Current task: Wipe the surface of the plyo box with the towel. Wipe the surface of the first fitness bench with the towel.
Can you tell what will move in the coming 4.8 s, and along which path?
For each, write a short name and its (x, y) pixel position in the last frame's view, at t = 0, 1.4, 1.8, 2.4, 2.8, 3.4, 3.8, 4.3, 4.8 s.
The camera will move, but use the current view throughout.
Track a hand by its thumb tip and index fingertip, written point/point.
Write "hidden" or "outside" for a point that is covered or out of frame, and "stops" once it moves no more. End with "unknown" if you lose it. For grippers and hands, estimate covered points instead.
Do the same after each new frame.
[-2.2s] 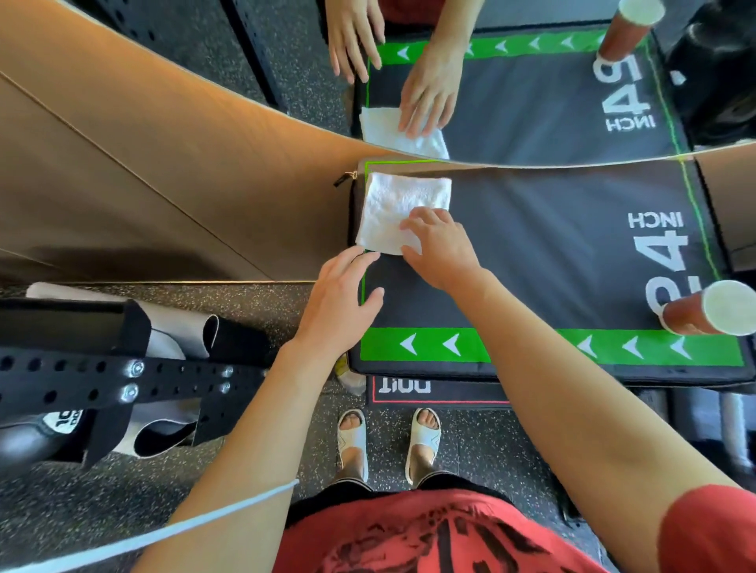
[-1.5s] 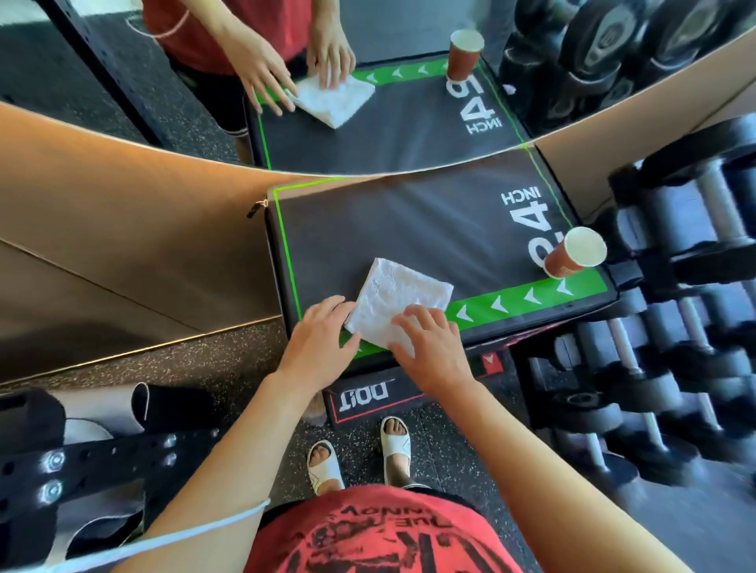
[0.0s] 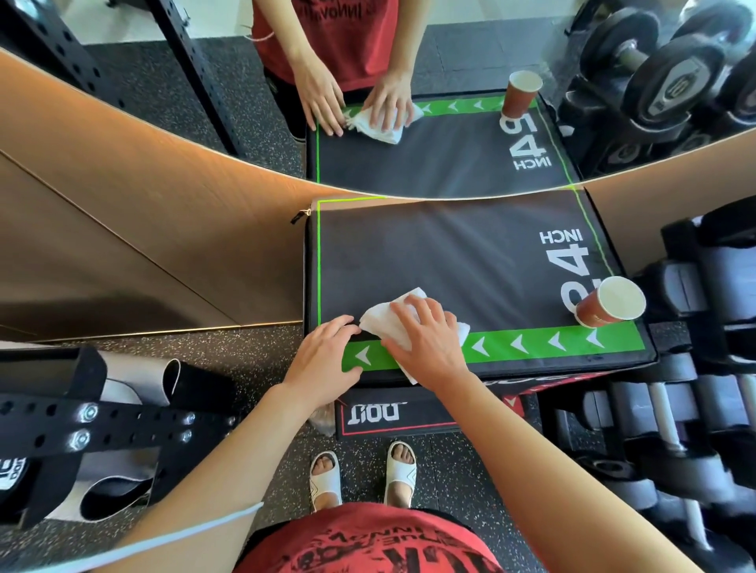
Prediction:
white towel: (408, 328) (499, 329) (497, 492) outside outside hidden hidden hidden hidden
left hand: (359, 365)/(359, 327) (439, 308)/(462, 269) (445, 425)/(486, 390) outside outside unknown
right hand: (388, 337)/(397, 310) (489, 321)/(515, 318) (490, 477)/(525, 484) outside outside unknown

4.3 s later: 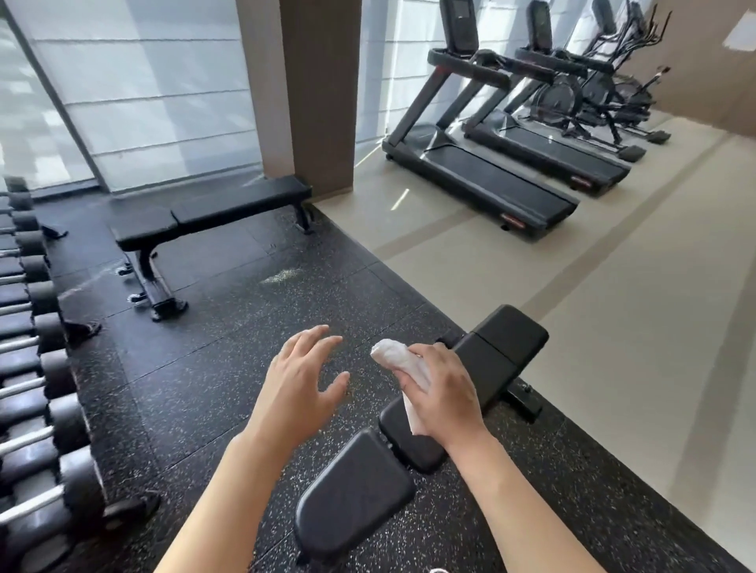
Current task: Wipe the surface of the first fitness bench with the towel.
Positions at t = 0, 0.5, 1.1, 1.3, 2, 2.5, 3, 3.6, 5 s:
white towel: (406, 372) (407, 370) (351, 439) (336, 462) (306, 508) (314, 508) (332, 524) (333, 509) (353, 435)
left hand: (347, 373)/(338, 335) (359, 410)/(337, 384) (301, 487)/(281, 463) (299, 505)/(282, 483) (319, 555)/(295, 541) (319, 563)/(299, 549) (329, 562)/(302, 545) (312, 532)/(299, 517) (323, 495)/(311, 484)
right hand: (399, 370)/(411, 353) (401, 370)/(397, 352) (345, 432)/(337, 421) (330, 457)/(324, 443) (296, 507)/(296, 500) (309, 507)/(307, 499) (327, 531)/(320, 520) (328, 510)/(322, 501) (350, 431)/(348, 425)

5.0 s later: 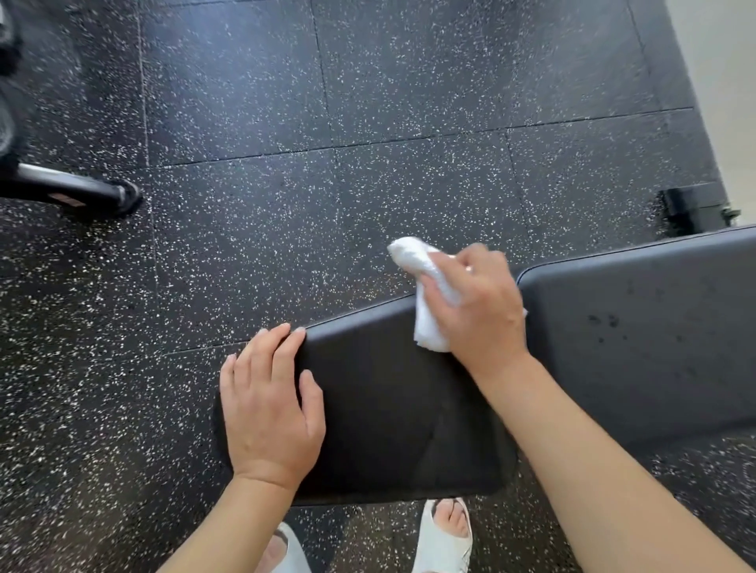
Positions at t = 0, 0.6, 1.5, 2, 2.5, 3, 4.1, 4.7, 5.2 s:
white towel: (435, 287) (421, 320) (459, 316) (472, 353) (410, 476) (396, 467) (470, 382) (389, 338) (328, 323)
left hand: (302, 373)/(292, 333) (308, 378)/(308, 334) (335, 413)/(361, 368) (336, 412)/(360, 369) (334, 414)/(359, 369) (337, 413)/(356, 367) (332, 413)/(356, 368) (336, 427)/(361, 376) (337, 428)/(362, 375)
right hand: (431, 273)/(434, 258) (419, 307)/(424, 286) (464, 310)/(471, 291) (480, 347)/(492, 328) (403, 475)/(408, 448) (387, 464)/(400, 436) (479, 380)/(488, 358) (383, 331)/(385, 308) (301, 310)/(308, 307)

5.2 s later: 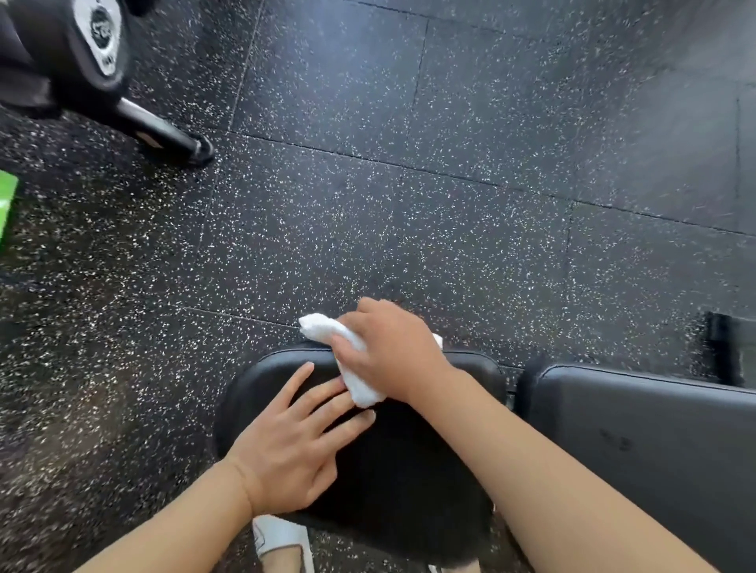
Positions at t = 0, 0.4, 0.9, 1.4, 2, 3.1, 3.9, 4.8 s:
white towel: (352, 352) (470, 366) (380, 361) (359, 358) (400, 412) (215, 441) (411, 427) (467, 366)
left hand: (327, 451)/(366, 409) (323, 445)/(365, 409) (319, 450)/(363, 412) (330, 438)/(332, 397) (285, 460)/(284, 421) (153, 524)/(153, 504) (297, 452)/(308, 426) (432, 443)/(445, 411)
right hand: (333, 333)/(338, 329) (461, 358)/(443, 340) (369, 352)/(352, 335) (342, 351)/(330, 337) (401, 429)/(376, 400) (180, 491)/(212, 482) (407, 444)/(397, 421) (466, 364)/(466, 341)

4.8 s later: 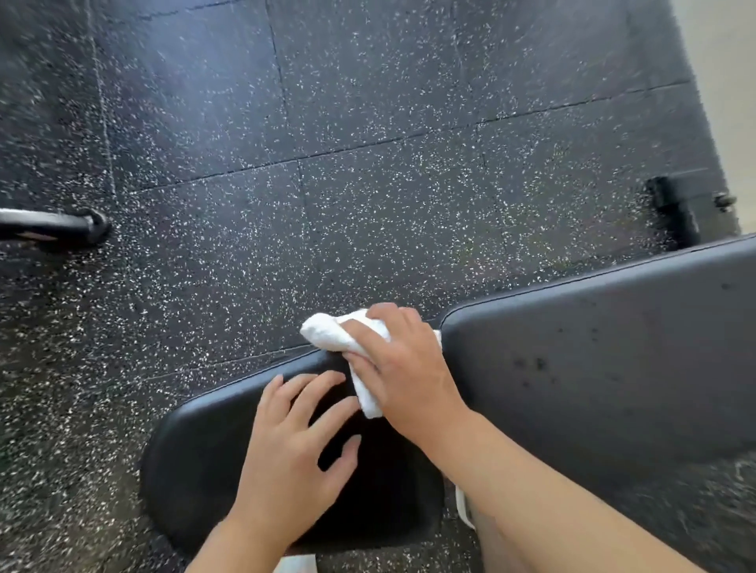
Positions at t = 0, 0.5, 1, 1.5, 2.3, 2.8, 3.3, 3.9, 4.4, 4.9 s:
white towel: (358, 348) (398, 444) (400, 417) (414, 507) (398, 539) (240, 563) (312, 535) (387, 441) (397, 509) (390, 395)
left hand: (352, 435)/(356, 400) (325, 438)/(350, 409) (337, 434)/(357, 404) (339, 440)/(365, 414) (334, 447)/(363, 416) (332, 445)/(360, 416) (335, 446)/(364, 420) (338, 438)/(361, 404) (335, 439)/(357, 405) (337, 443)/(355, 409)
right hand: (354, 348)/(352, 324) (390, 459)/(402, 419) (397, 420)/(408, 388) (411, 509)/(436, 492) (410, 550)/(431, 544) (234, 561)/(280, 552) (304, 538)/(330, 541) (389, 437)/(399, 433) (388, 512)/(401, 489) (396, 392)/(392, 372)

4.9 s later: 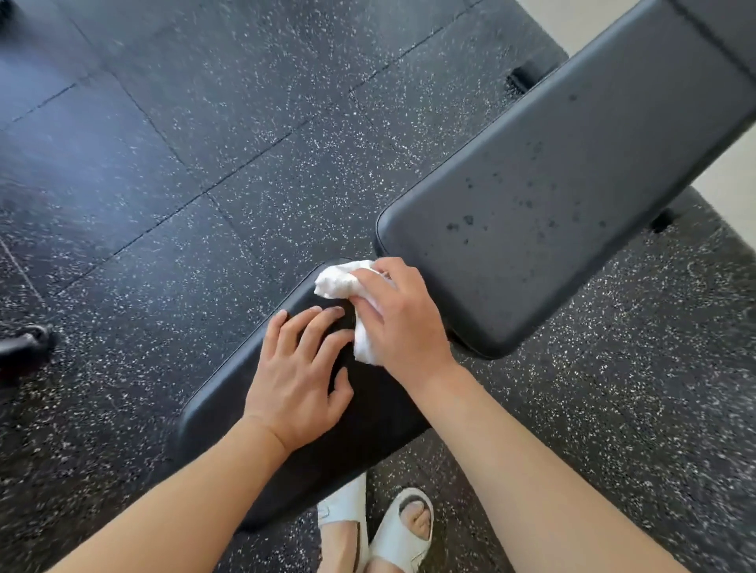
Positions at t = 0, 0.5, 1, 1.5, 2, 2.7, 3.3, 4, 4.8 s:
white towel: (360, 299) (372, 320) (366, 303) (449, 296) (433, 283) (402, 237) (373, 238) (379, 234) (388, 214)
left hand: (340, 368)/(341, 333) (342, 369)/(343, 329) (343, 363)/(332, 316) (344, 267)/(343, 258) (345, 270)/(338, 262) (344, 269)/(334, 264) (348, 275)/(336, 268) (347, 276)/(336, 271) (344, 276)/(328, 265)
right hand: (364, 294)/(353, 279) (369, 324)/(361, 293) (373, 300)/(351, 282) (453, 299)/(431, 283) (433, 291)/(412, 275) (405, 236)/(389, 224) (342, 233)/(367, 232) (350, 231)/(371, 228) (359, 208)/(375, 210)

